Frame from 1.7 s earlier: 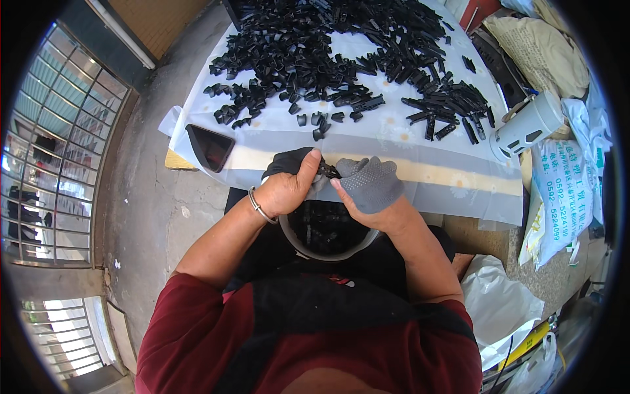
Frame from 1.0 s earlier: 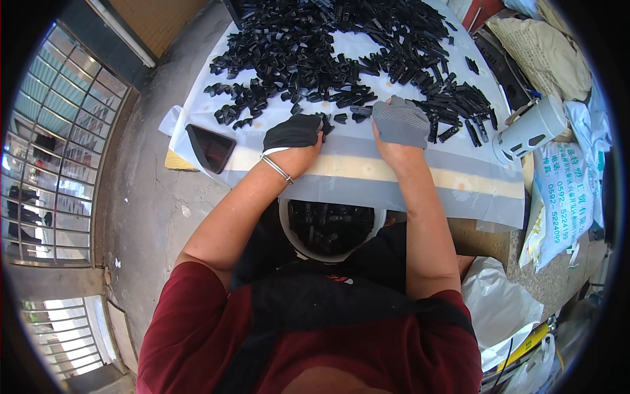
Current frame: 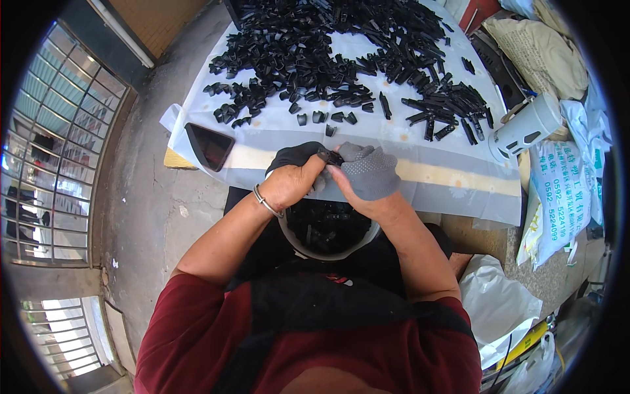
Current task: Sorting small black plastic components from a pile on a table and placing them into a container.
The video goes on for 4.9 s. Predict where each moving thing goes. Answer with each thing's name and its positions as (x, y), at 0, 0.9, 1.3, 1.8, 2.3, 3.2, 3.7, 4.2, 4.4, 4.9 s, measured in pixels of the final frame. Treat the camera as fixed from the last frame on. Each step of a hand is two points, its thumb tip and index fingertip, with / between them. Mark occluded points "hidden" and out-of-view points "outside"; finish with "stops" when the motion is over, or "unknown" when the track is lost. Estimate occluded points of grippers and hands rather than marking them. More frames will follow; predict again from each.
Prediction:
long black plastic clip: (334, 158) (338, 172) (326, 193) hidden hidden hidden hidden hidden hidden hidden
long black plastic clip: (385, 105) (385, 105) (385, 105) (368, 113) (336, 183) (333, 174) (321, 188) hidden hidden hidden
long black plastic clip: hidden hidden hidden hidden (344, 95) (344, 95) (344, 95) (362, 103) (369, 106) (338, 155)
small black plastic cap: (330, 130) (330, 130) (330, 130) (328, 138) (324, 183) (320, 169) hidden hidden hidden hidden
small black plastic cap: (319, 116) (319, 116) (319, 116) (319, 116) (319, 116) (319, 116) (319, 116) (315, 131) (313, 136) (309, 149)
left hand: (327, 162)/(327, 164) (321, 152)/(328, 170) (321, 181)/(307, 181) (324, 135)/(323, 124) (326, 180)/(332, 139) (312, 153)/(312, 169) (315, 156)/(301, 162) (320, 124)/(315, 118) (322, 130)/(315, 121) (303, 142)/(304, 123)
right hand: (333, 170)/(337, 152) (346, 185)/(353, 173) (340, 173)/(352, 169) (379, 124)/(383, 121) (340, 190)/(333, 169) (343, 187)/(346, 172) (340, 179)/(349, 171) (369, 106)/(361, 102) (380, 123)/(382, 118) (343, 167)/(344, 150)

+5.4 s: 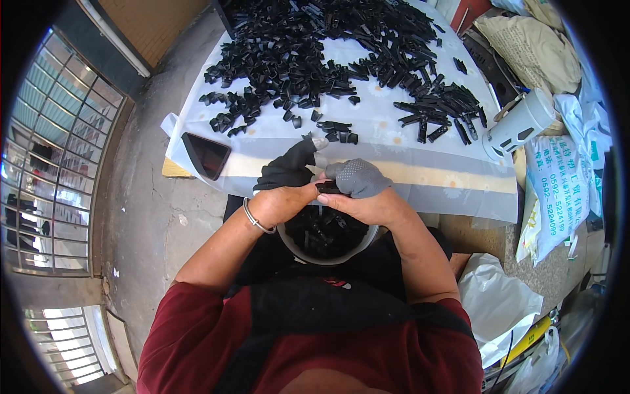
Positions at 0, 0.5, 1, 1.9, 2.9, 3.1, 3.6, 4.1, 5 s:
long black plastic clip: (329, 186) (335, 172) (331, 177) hidden hidden hidden hidden hidden hidden
bunch of long black plastic clips: hidden hidden hidden hidden (284, 157) (291, 164) (315, 187) (323, 193) (315, 189)
long black plastic clip: hidden hidden hidden hidden hidden (385, 147) (354, 167) (344, 184) hidden
left hand: (323, 177)/(318, 144) (306, 154)/(317, 167) (321, 163)/(318, 175) (278, 80)/(271, 78) (293, 131)/(299, 128) (298, 138)/(308, 137) (324, 160)/(332, 153) (333, 159)/(344, 162) (322, 159)/(333, 159)
right hand: (324, 197)/(326, 178) (337, 185)/(344, 171) (332, 188)/(340, 180) (410, 81)/(420, 73) (391, 154)/(398, 150) (398, 155)/(402, 150) (354, 177)/(359, 155) (342, 191)/(346, 178) (425, 140)/(439, 123)

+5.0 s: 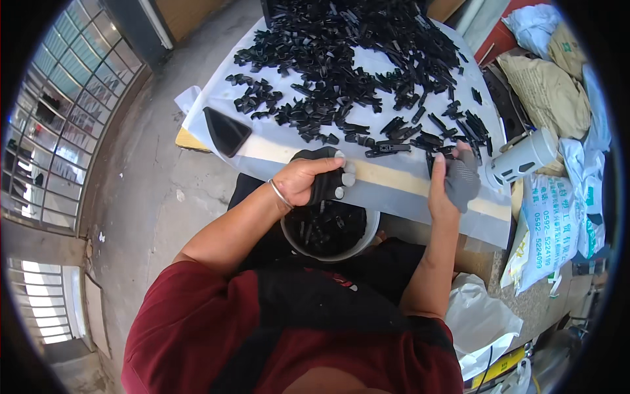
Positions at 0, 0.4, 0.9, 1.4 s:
bunch of long black plastic clips: (325, 184) (322, 200) (326, 206) (318, 192)
left hand: (336, 157)/(346, 159) (333, 177)/(341, 176) (339, 175)/(351, 179) (331, 169)/(342, 163)
right hand: (432, 154)/(447, 141) (341, 185)/(345, 169) (344, 193)/(348, 186) (396, 149)/(399, 140)

